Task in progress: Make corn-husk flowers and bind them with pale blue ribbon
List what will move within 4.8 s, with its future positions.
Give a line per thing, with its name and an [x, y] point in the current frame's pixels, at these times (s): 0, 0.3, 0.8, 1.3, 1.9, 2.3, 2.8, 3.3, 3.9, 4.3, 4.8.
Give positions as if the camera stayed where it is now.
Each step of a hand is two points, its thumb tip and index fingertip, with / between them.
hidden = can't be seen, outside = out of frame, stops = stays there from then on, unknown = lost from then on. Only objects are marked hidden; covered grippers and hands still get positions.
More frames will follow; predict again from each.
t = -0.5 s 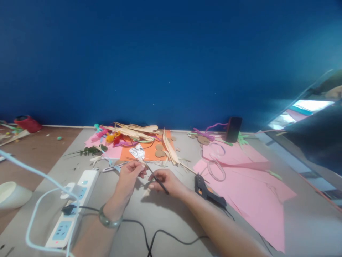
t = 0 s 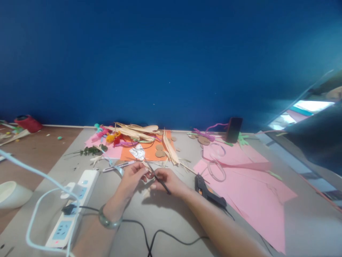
thin dark stick: [159, 180] [159, 180] [160, 180] [160, 180] [160, 179] [161, 180] [161, 180] [161, 180] [164, 171] [160, 180] [160, 180]
small corn-husk petal: [146, 167] [147, 169] [148, 171] [148, 171] [149, 171] [149, 172] [149, 172] [149, 172] [153, 171] [147, 167] [147, 168]
right hand: [151, 188]/[152, 180] [151, 189]/[153, 183] [151, 189]/[152, 183] [152, 190]/[153, 183] [153, 191]/[153, 183] [153, 191]/[153, 184] [153, 192]/[153, 184] [153, 191]/[153, 184] [154, 180]/[157, 170] [152, 190]/[153, 182] [152, 190]/[152, 183]

